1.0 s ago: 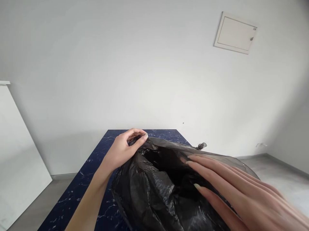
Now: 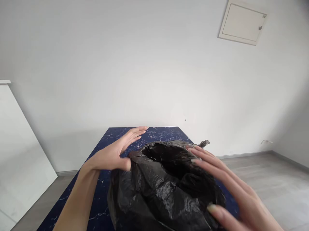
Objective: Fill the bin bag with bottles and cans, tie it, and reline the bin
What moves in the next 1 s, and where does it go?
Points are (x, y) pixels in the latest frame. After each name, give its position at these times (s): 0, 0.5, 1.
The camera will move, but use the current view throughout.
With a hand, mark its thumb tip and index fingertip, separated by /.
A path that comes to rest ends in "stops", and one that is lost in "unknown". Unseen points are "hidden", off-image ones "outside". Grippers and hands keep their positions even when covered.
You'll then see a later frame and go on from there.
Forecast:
black plastic bin bag: (165, 186) (164, 179) (166, 173)
left hand: (136, 163)/(147, 128) (135, 197)/(149, 136) (134, 190)/(149, 159)
right hand: (204, 203)/(195, 160) (175, 214)/(176, 188) (172, 193)/(175, 183)

